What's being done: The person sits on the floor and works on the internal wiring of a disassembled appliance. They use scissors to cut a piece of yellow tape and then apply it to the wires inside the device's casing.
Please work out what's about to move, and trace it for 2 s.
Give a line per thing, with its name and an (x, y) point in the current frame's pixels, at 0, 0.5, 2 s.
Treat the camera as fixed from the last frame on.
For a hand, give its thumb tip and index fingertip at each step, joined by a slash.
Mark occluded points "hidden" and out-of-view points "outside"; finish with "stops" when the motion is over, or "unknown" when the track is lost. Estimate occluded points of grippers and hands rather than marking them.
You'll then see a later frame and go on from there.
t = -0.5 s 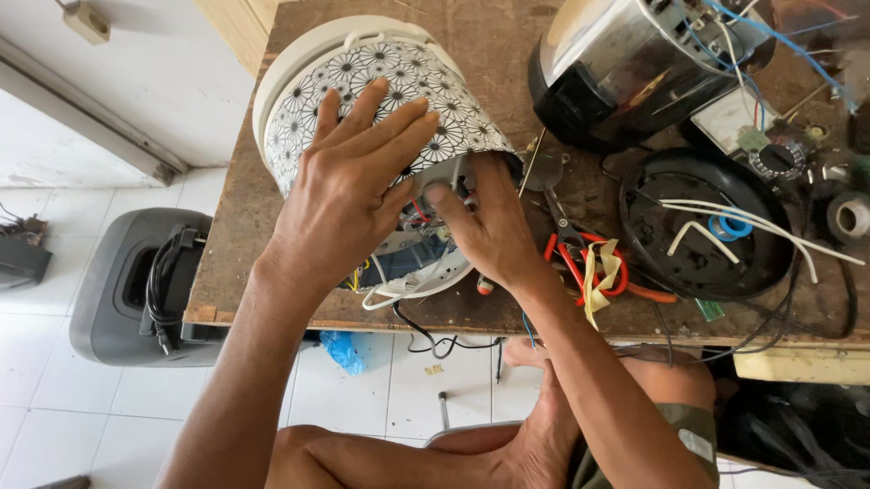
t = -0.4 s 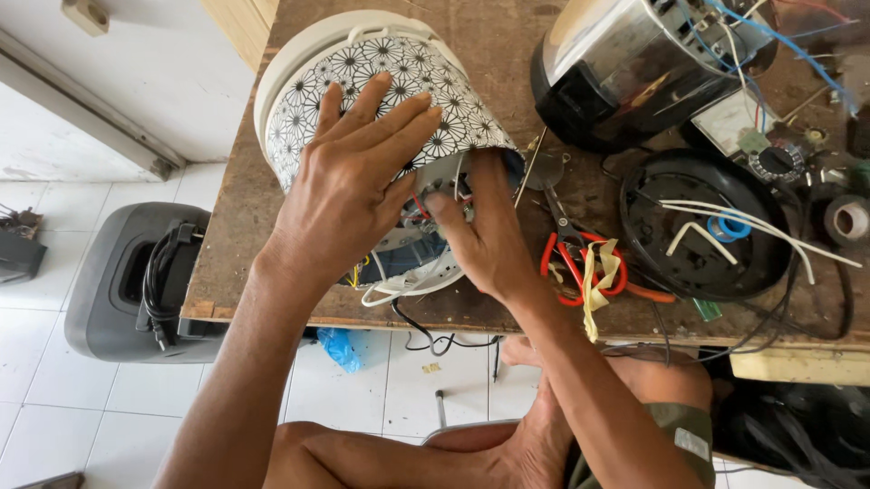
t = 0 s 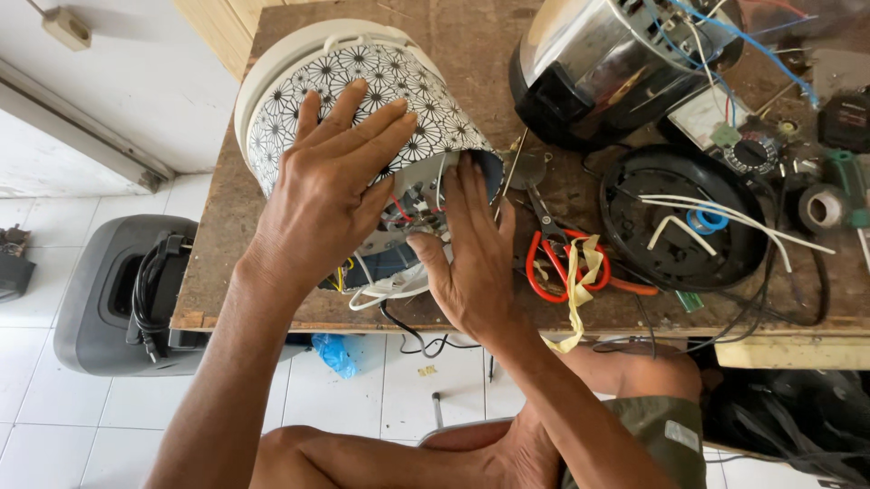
right hand: (417, 236)/(448, 168) (443, 201)/(445, 156) (464, 188)/(446, 185)

